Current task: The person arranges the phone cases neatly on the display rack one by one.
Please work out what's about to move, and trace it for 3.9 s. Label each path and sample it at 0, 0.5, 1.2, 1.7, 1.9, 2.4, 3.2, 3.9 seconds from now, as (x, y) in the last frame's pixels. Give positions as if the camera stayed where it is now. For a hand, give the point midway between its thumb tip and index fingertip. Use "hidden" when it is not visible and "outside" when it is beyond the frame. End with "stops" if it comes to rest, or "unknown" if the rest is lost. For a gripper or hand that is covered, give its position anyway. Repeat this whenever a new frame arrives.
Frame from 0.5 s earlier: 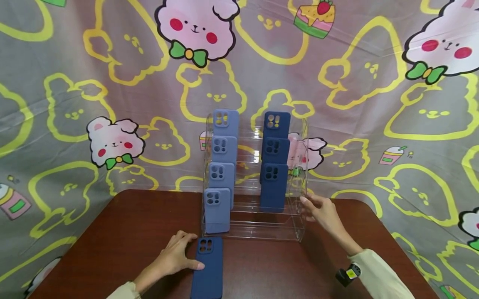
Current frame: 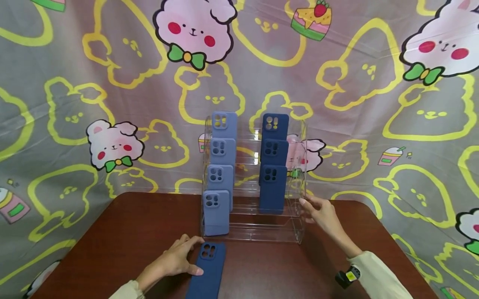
dark blue phone case: (207, 272) (214, 272) (227, 271) (249, 230) (257, 219) (263, 201) (272, 219) (271, 216)

